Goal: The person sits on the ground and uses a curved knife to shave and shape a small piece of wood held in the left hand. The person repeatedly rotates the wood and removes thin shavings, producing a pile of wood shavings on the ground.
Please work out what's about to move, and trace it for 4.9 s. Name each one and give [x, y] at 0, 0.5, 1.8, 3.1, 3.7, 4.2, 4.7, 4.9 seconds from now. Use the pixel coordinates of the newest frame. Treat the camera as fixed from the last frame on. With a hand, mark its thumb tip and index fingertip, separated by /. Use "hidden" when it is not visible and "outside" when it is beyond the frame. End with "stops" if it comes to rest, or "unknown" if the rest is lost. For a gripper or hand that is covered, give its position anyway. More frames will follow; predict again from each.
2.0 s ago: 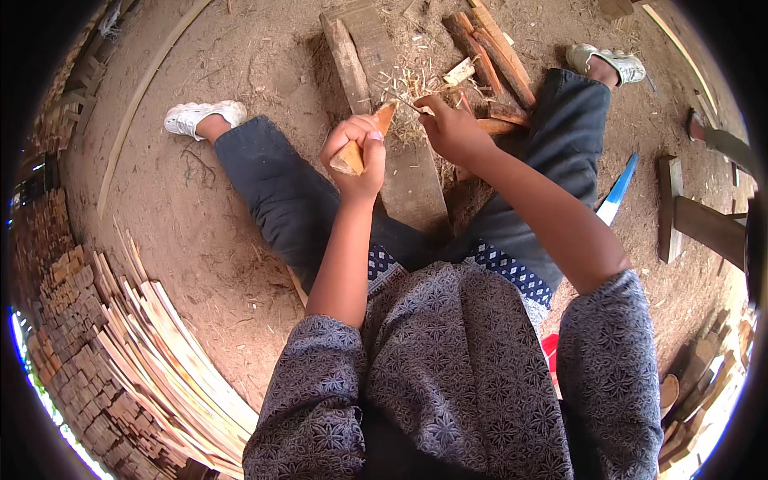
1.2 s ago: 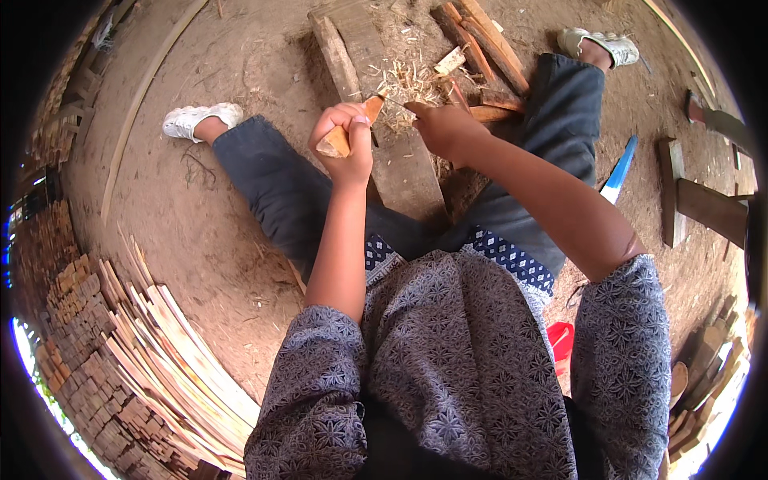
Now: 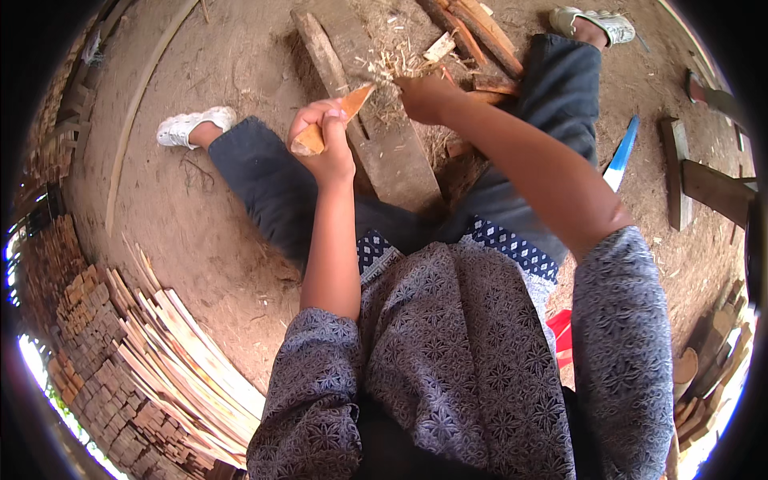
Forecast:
small tapered orange-brown wood piece: [331, 120] [341, 113] [349, 111] [352, 120] [361, 129] stops
left hand: [330, 112]/[331, 123] [347, 98]/[348, 114] [362, 96]/[357, 113] [368, 109]/[359, 125] [377, 121]/[366, 135] [373, 123]/[364, 139] [382, 120]/[372, 134] [377, 124]/[366, 138]
right hand: [412, 100]/[397, 84] [406, 107]/[399, 95] [417, 109]/[413, 101] [419, 106]/[417, 99] [433, 115]/[426, 106] [429, 107]/[423, 99] [412, 108]/[411, 101] [421, 102]/[415, 93]

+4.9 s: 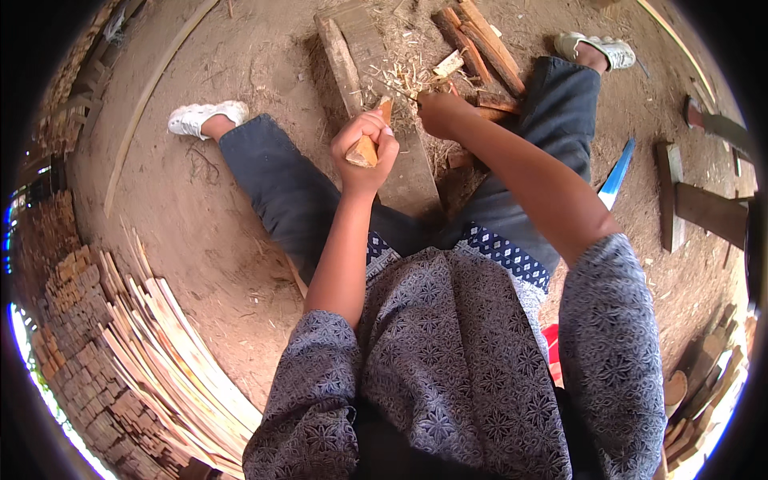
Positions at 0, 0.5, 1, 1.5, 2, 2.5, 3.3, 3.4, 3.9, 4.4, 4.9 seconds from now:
small tapered orange-brown wood piece: [372, 133] [387, 134] [377, 135] [382, 143] [393, 141] [389, 139] [390, 138] [395, 142] [391, 142] [384, 147] [381, 146]
curved knife with dark blade: [416, 103] [414, 103] [422, 111] [421, 97] [431, 107] [424, 107] [419, 103] [419, 105] [424, 106] [428, 114] [416, 103]
left hand: [386, 129]/[375, 141] [412, 136]/[394, 143] [399, 138]/[383, 146] [405, 150]/[387, 155] [417, 149]/[401, 153] [417, 150]/[396, 152] [415, 146]/[393, 148] [421, 151]/[400, 153] [416, 152]/[396, 153] [417, 146]/[393, 157] [407, 148]/[391, 157]
right hand: [428, 115]/[423, 107] [434, 118]/[432, 114] [442, 127]/[437, 118] [434, 116]/[436, 114] [446, 125]/[447, 119] [426, 111]/[441, 118] [421, 109]/[438, 112] [419, 116]/[435, 116] [434, 116]/[441, 117] [427, 127]/[438, 125] [418, 112]/[428, 110]

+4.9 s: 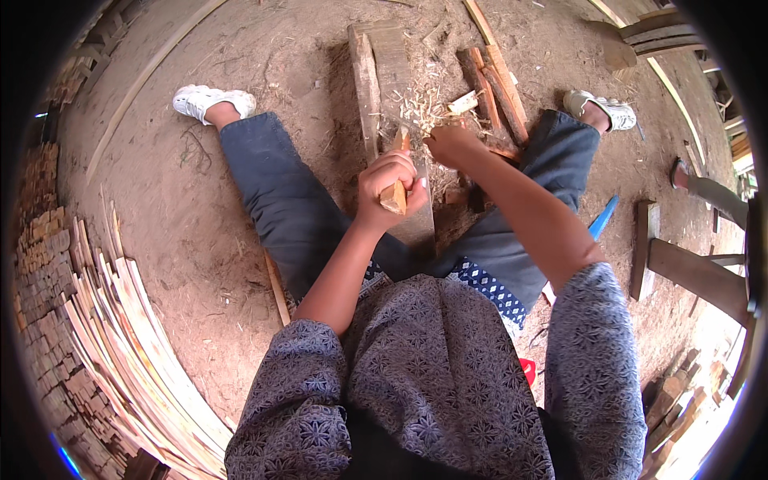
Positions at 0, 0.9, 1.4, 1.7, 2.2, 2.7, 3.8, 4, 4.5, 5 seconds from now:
small tapered orange-brown wood piece: [396, 173] [409, 172] [407, 174] [408, 175] [400, 172] [397, 181] [385, 178] [400, 175] [395, 167] [343, 152]
curved knife with dark blade: [425, 133] [435, 140] [438, 149] [433, 135] [429, 136] [430, 145] [418, 153] [421, 143] [422, 139] [440, 118]
left hand: [419, 179]/[404, 186] [426, 187]/[411, 188] [425, 190]/[409, 189] [422, 192]/[409, 191] [424, 189]/[406, 188] [432, 201]/[409, 195] [407, 171]/[399, 183] [418, 173]/[407, 182] [413, 163]/[399, 173] [325, 157]/[318, 147]
right hand: [425, 143]/[433, 141] [441, 155]/[444, 155] [445, 154]/[447, 153] [441, 149]/[445, 150] [444, 151]/[443, 151] [432, 158]/[438, 155] [430, 164]/[430, 163] [428, 161]/[428, 161] [434, 157]/[430, 154] [428, 125]/[426, 147]

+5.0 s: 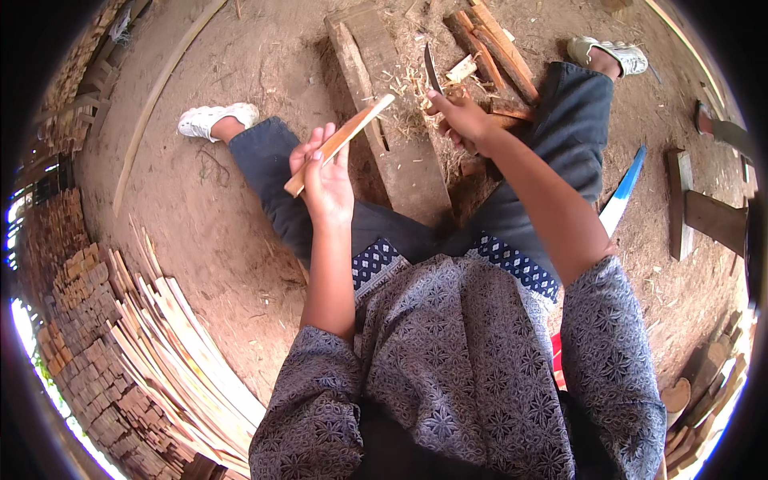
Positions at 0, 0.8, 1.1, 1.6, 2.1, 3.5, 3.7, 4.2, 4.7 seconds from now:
small tapered orange-brown wood piece: [338, 143] [415, 115] [422, 127] [426, 138] [422, 155] [424, 140] [429, 137] [431, 120] [426, 123]
curved knife with dark blade: [437, 89] [468, 74] [473, 78] [478, 87] [476, 94] [474, 87] [478, 85] [475, 82] [468, 82]
left hand: [322, 151]/[313, 143] [418, 126]/[402, 86] [420, 136]/[410, 102] [425, 159]/[423, 124] [424, 166]/[395, 140] outside outside outside [463, 457]/[490, 470]
right hand: [425, 99]/[430, 121] [420, 124]/[413, 108] [423, 127]/[413, 111] [432, 141]/[420, 125] [431, 149]/[420, 133] [432, 142]/[425, 126] [434, 138]/[427, 120] [435, 109]/[435, 97] [430, 109]/[429, 99]

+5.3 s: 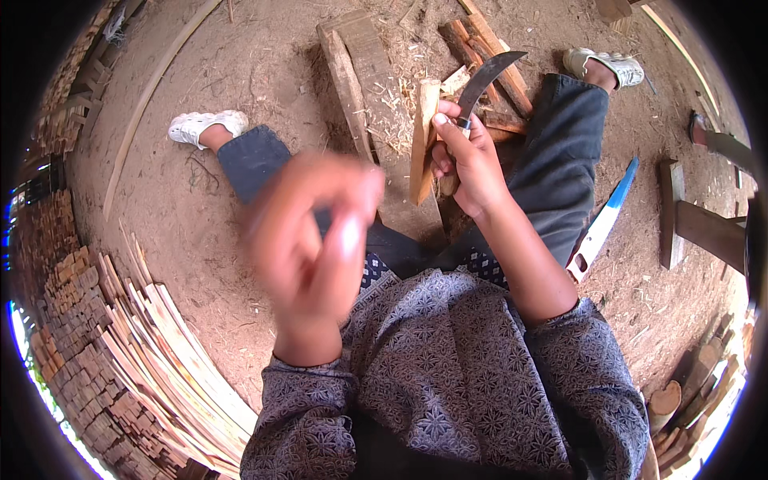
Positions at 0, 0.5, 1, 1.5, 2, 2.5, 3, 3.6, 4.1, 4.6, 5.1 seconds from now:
small tapered orange-brown wood piece: [424, 139] [390, 163] [343, 141] [337, 141] [346, 147] [358, 159] [375, 168] [362, 171] [374, 176] [386, 170] [398, 170]
curved knife with dark blade: [470, 98] [442, 102] [412, 151] [411, 153] [407, 146] [404, 145] [407, 133] [396, 129] [415, 141] [412, 129] [420, 136]
left hand: [362, 214]/[366, 176] [390, 188]/[384, 174] [321, 152]/[314, 134] [293, 129]/[302, 144] [324, 138]/[325, 154] [360, 170]/[352, 181] [397, 195]/[387, 209] [372, 180]/[371, 196] [398, 193]/[390, 205] [417, 199]/[402, 211] [440, 219]/[421, 214]
right hand: [432, 121]/[429, 110] [426, 120]/[429, 111] [421, 174]/[414, 150] [422, 173]/[412, 152] [408, 159]/[406, 147] [412, 157]/[412, 145] [416, 145]/[413, 133] [405, 140]/[405, 129] [417, 155]/[428, 147] [412, 145]/[422, 140] [428, 150]/[433, 140]

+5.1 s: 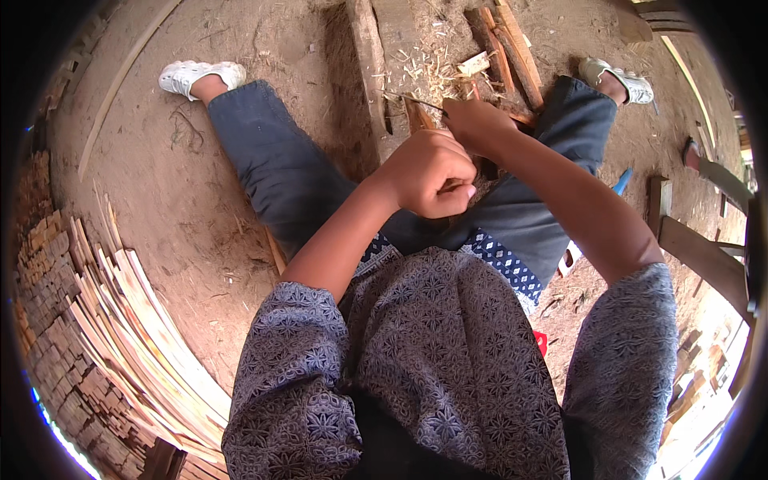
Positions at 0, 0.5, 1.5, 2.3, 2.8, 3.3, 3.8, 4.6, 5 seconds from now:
curved knife with dark blade: [439, 109] [434, 99] [440, 113] [432, 101] [442, 111] [431, 99] [443, 115] [454, 121] [439, 107]
left hand: [463, 193]/[444, 185] [466, 167]/[447, 172] [451, 168]/[426, 183] [473, 162]/[445, 173] [470, 174]/[439, 181] [469, 173]/[438, 177] [455, 178]/[423, 182] [462, 177]/[435, 183] [464, 184]/[435, 189]
right hand: [447, 125]/[451, 116] [441, 118]/[452, 112] [440, 129]/[450, 125] [441, 117]/[445, 117] [451, 128]/[450, 127] [437, 113]/[439, 110] [450, 128]/[459, 126] [465, 133]/[464, 131] [446, 119]/[449, 118]

